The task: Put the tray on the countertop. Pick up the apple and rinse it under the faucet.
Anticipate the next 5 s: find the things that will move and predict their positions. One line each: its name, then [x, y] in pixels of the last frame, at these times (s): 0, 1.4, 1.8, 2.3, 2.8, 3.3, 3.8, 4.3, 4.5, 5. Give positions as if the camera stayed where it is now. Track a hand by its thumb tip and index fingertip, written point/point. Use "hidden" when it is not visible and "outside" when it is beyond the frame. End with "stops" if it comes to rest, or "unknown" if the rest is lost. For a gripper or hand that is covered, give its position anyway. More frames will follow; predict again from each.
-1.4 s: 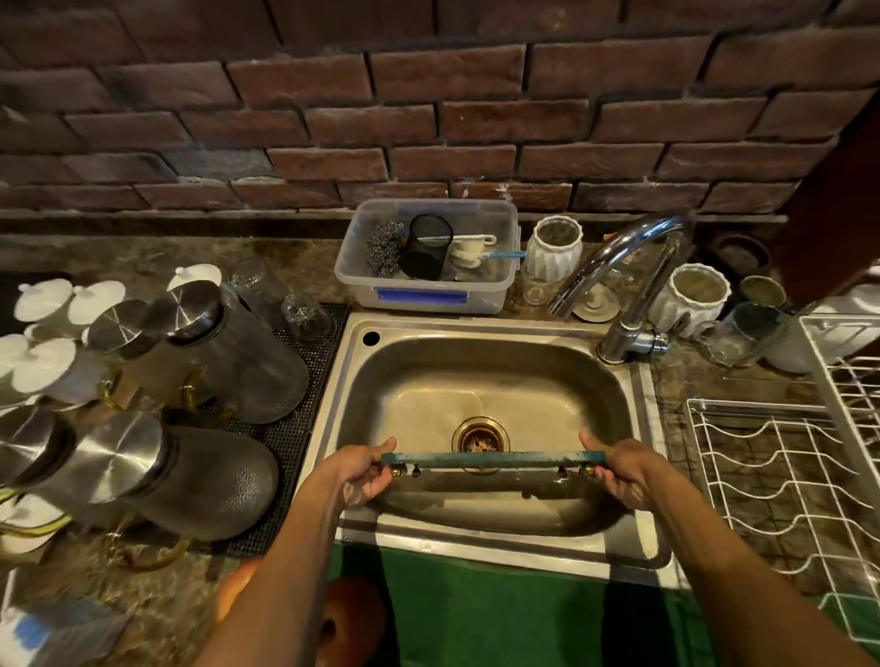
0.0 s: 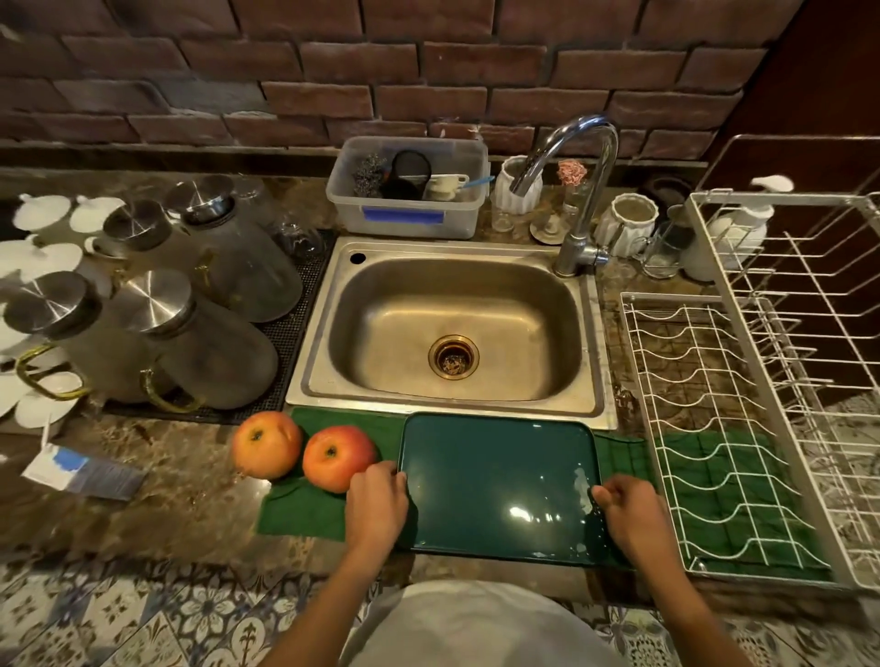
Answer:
dark green rectangular tray: [498, 488] [477, 496] stops
red apple: [340, 458] [340, 458] [340, 458] [340, 458] [340, 458] [340, 458] [331, 449] [336, 444] [346, 407] [449, 290]
left hand: [399, 470]/[401, 482] [377, 481]/[384, 493] [378, 472]/[382, 488] [377, 478]/[381, 492] [375, 479]/[377, 496] [369, 497]/[362, 508] [374, 441]/[290, 453] [377, 440]/[300, 443] [384, 407]/[308, 403] [482, 298]/[423, 279]
right hand: [595, 488]/[599, 506] [572, 488]/[579, 505] [568, 488]/[575, 505] [569, 487]/[576, 505] [551, 433]/[565, 402] [545, 433]/[555, 409] [548, 433]/[556, 411] [547, 434]/[555, 414] [547, 434]/[555, 413] [547, 420]/[554, 424]

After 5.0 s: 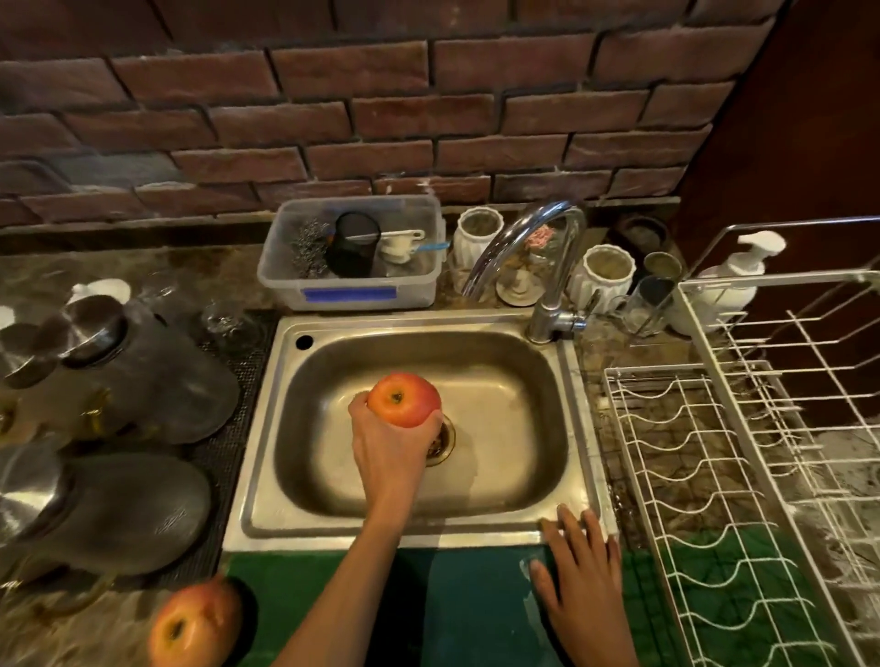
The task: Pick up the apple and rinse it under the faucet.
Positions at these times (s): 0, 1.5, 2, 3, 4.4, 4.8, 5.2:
red apple: [404, 402] [440, 373] [442, 375] [440, 364] [449, 377] [462, 379] [449, 373]
left hand: [445, 410]/[372, 388] [480, 387]/[412, 355] [482, 389]/[414, 355] [441, 341]/[419, 327] [424, 352]/[432, 341] [443, 345]/[445, 338] [417, 359]/[429, 356]
right hand: [536, 551]/[545, 537] [602, 286]/[603, 298] [607, 285]/[610, 299] [462, 336]/[448, 326] [454, 348]/[453, 333] [478, 340]/[469, 340] [442, 354]/[453, 331]

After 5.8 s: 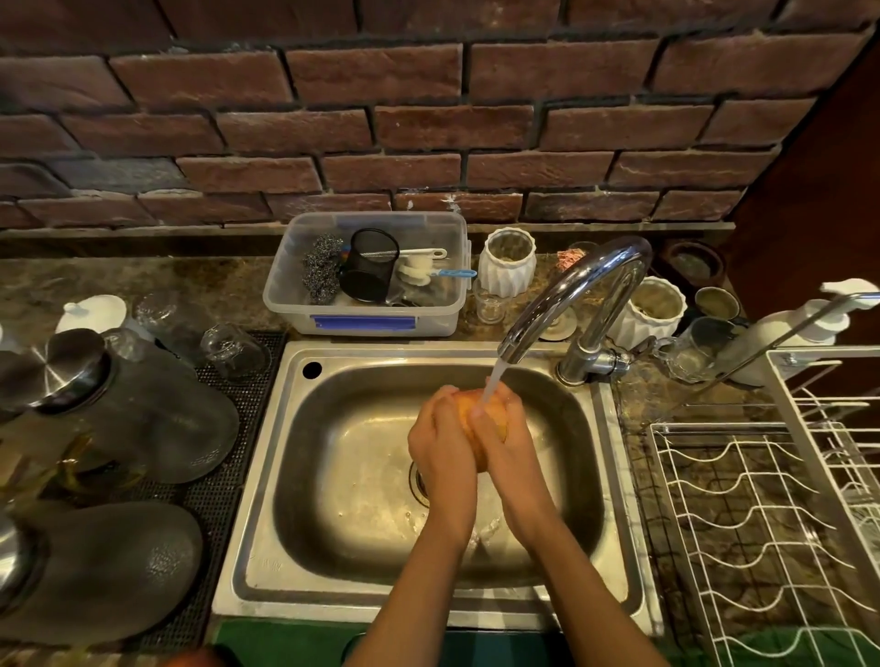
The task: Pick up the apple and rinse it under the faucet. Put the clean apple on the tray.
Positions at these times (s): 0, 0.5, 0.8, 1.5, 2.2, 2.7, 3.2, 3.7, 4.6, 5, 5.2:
red apple: [477, 425] [475, 433] [478, 426] [489, 421] [477, 435] [479, 464] [436, 566] outside outside stops
orange-yellow apple: [193, 659] [193, 659] [193, 659] [193, 659] [193, 659] [193, 659] [193, 659] [193, 659] [193, 659] [209, 649] [208, 650]
left hand: [443, 396]/[458, 384] [459, 392]/[462, 380] [446, 388]/[466, 383] [454, 388]/[464, 371] [516, 451]/[459, 396] [524, 494]/[458, 423] [489, 629]/[418, 532] outside outside outside outside
right hand: [472, 404]/[481, 377] [496, 392]/[475, 383] [483, 414]/[489, 385] [511, 402]/[506, 389] [536, 439]/[524, 425] [581, 630]/[603, 564] [595, 637]/[597, 580] [591, 634]/[601, 579] [587, 628]/[600, 578] stops

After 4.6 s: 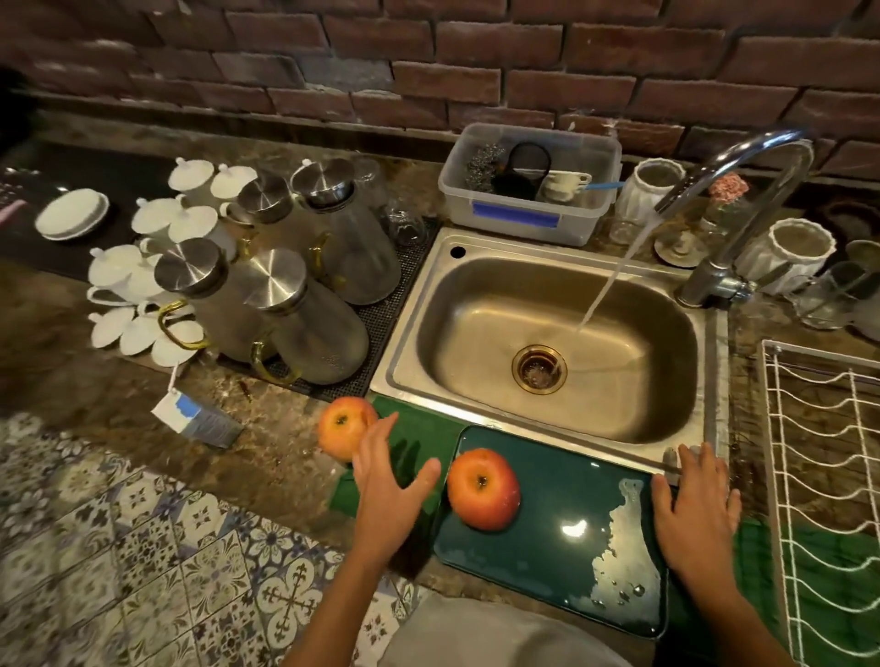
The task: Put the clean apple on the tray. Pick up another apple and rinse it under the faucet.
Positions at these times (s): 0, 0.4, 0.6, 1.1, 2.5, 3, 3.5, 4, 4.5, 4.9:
orange-yellow apple: [348, 428] [354, 424] [353, 425] [504, 340] [582, 318] [602, 332] [598, 329] [586, 321] [586, 318] [593, 314]
left hand: [438, 463]/[399, 414] [389, 434]/[321, 401] [388, 433]/[329, 401] [547, 349]/[504, 301] [588, 265]/[595, 267] [624, 259]/[623, 259] [604, 271]/[600, 264] [573, 273]/[583, 269] [587, 275]/[591, 272] [619, 269]/[597, 260]
right hand: [659, 479]/[680, 452] [659, 479]/[682, 453] [659, 479]/[682, 454] [660, 482]/[694, 445] [605, 275]/[606, 267] [644, 277]/[623, 284] [635, 280]/[625, 278] [612, 264]/[617, 262] [624, 266]/[611, 264] [643, 270]/[616, 272]

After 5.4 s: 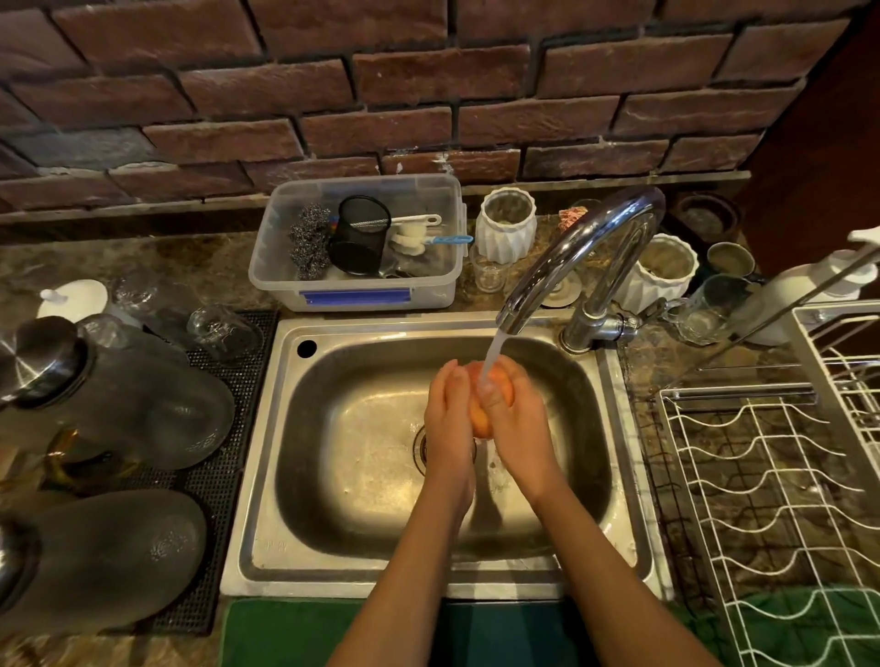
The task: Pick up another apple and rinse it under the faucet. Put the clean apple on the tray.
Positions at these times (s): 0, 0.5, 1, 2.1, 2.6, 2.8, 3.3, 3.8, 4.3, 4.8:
orange-yellow apple: [484, 397] [481, 398] [478, 400] [474, 423] [474, 450] [480, 474] [524, 615] outside outside outside
left hand: [459, 370]/[463, 364] [451, 376]/[463, 373] [461, 382]/[481, 382] [487, 401]/[458, 393] [487, 436]/[457, 418] [508, 469]/[461, 433] outside/[513, 570] outside outside outside
right hand: [480, 379]/[490, 355] [468, 391]/[480, 350] [462, 389]/[478, 349] [507, 391]/[486, 375] [581, 559]/[603, 501] [580, 576]/[606, 514] [582, 577]/[614, 511] [582, 572]/[611, 516] stops

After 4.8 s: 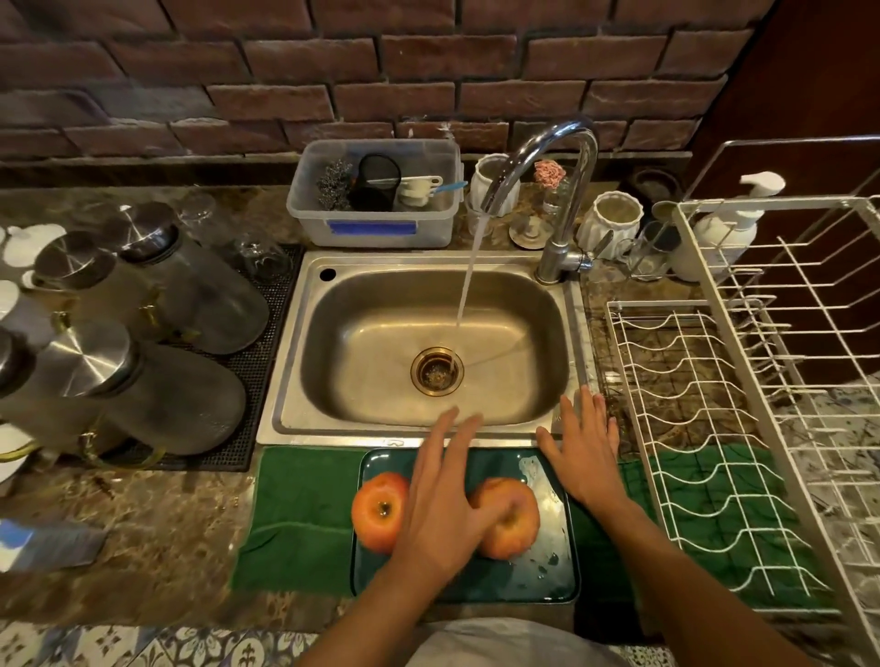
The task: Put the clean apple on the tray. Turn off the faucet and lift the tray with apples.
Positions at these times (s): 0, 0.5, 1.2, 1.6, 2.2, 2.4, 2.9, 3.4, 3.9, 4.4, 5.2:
left hand: [521, 498]/[484, 415] [368, 420]/[356, 389] [391, 439]/[382, 411] [390, 438]/[383, 407] [389, 436]/[383, 405] [389, 435]/[384, 407] [389, 435]/[385, 407] [388, 435]/[383, 407] [346, 426]/[325, 399] [367, 490]/[351, 486] [376, 517]/[376, 511]
right hand: [541, 428]/[563, 395] [541, 428]/[564, 394] [549, 381]/[574, 360] [600, 253]/[581, 260] [612, 229]/[577, 238] [611, 230]/[578, 244] [604, 226]/[587, 239] [603, 228]/[585, 240] [569, 354]/[581, 345] [555, 495]/[579, 481] [515, 507]/[564, 505]

